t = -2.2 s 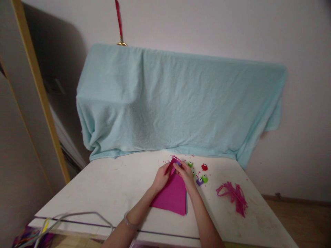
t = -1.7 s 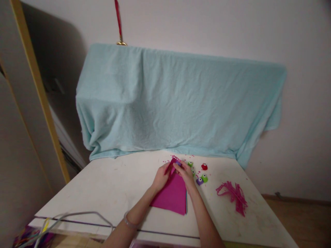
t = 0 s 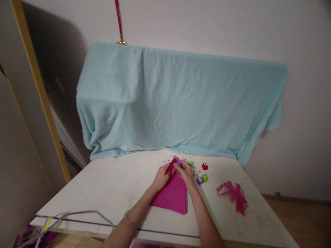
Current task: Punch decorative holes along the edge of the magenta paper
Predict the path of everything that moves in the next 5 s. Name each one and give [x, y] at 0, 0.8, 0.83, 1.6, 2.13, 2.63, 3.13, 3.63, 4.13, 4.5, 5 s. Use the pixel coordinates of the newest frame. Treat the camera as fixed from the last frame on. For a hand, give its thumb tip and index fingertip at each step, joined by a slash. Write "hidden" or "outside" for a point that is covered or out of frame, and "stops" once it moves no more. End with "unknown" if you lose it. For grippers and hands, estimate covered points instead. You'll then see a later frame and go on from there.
purple craft hole punch: [179, 165] [179, 164] [179, 164] [179, 164] [180, 163] [183, 163] [184, 162] [186, 162] [189, 162] stops
right hand: [176, 164]/[176, 164] [176, 164]/[176, 165] [176, 164]/[176, 165] [176, 164]/[176, 166] [178, 161]/[177, 164] [187, 159]/[182, 165] [188, 159]/[181, 164] [191, 159]/[182, 164] [193, 159]/[185, 162] stops

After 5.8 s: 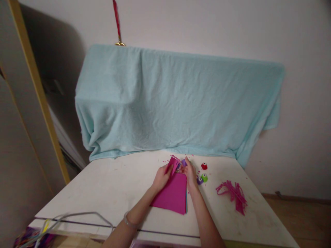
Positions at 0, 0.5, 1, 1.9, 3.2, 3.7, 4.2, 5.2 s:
left hand: [173, 166]/[174, 172] [173, 165]/[174, 165] [172, 164]/[173, 166] [171, 163]/[173, 165] [172, 164]/[171, 173] [171, 163]/[173, 169] stops

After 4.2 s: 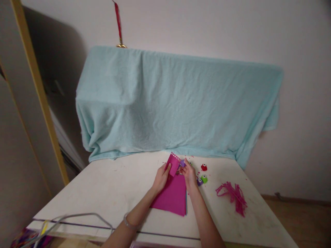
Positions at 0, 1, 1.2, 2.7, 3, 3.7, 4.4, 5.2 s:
small magenta paper piece: [173, 164] [172, 163] [172, 163] [171, 163] [171, 163] [169, 162] [171, 163] [167, 160]

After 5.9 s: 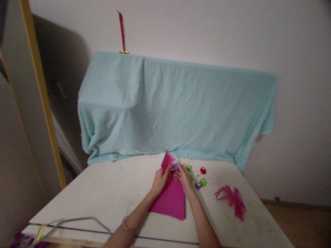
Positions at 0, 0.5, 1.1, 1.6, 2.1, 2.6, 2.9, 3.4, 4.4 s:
left hand: [170, 167]/[171, 175] [170, 167]/[171, 174] [170, 168]/[172, 176] [170, 168]/[173, 175] [170, 169]/[172, 176] [171, 170]/[174, 178] [171, 173]/[174, 178] [172, 174]/[175, 177] [171, 169]/[172, 174]
right hand: [180, 164]/[176, 168] [179, 165]/[175, 168] [178, 165]/[175, 167] [175, 167]/[173, 168] stops

